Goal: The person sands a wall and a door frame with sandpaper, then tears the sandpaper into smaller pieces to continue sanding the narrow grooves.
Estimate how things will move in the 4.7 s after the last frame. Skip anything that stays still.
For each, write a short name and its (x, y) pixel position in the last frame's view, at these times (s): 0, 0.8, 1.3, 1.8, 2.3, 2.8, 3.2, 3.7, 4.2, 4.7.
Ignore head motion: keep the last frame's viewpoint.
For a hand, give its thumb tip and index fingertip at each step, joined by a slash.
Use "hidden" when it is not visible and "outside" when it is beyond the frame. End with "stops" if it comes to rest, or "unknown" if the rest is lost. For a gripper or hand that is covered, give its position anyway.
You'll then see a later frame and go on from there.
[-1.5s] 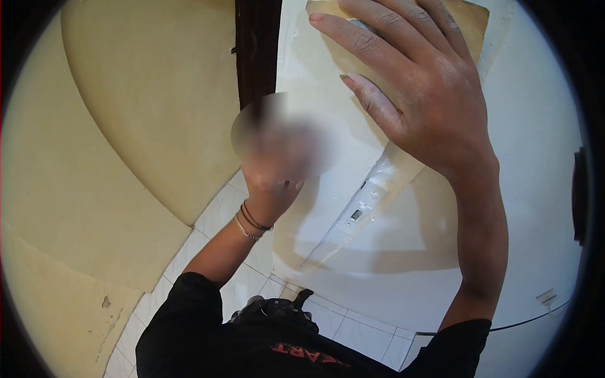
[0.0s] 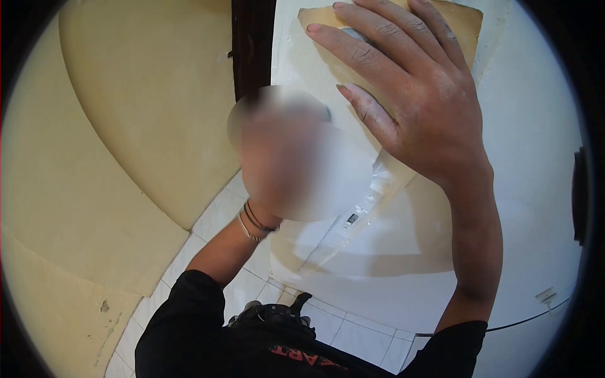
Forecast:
large gray sandpaper sheet with tan backing: (397, 52) (398, 54) (341, 243) (372, 314) (360, 290) (375, 306) (383, 311) (349, 306) (302, 323) (321, 318)
small folded gray sandpaper piece: hidden hidden (299, 259) (332, 297) (338, 274) (351, 303) (352, 307) (332, 294) (273, 325) (205, 362)
left hand: (316, 134)/(312, 110) (344, 155)/(348, 130) (313, 262)/(313, 254) (337, 305)/(345, 276) (342, 277)/(337, 259) (359, 295)/(353, 291) (354, 307)/(345, 304) (340, 294)/(347, 297) (274, 330)/(261, 338) (206, 362)/(200, 356)
right hand: (359, 76)/(332, 29) (347, 64)/(332, 24) (333, 263)/(339, 244) (391, 312)/(386, 300) (372, 276)/(360, 268) (371, 291)/(369, 284) (386, 288)/(381, 284) (366, 291)/(372, 281) (309, 302)/(312, 301) (332, 296)/(329, 299)

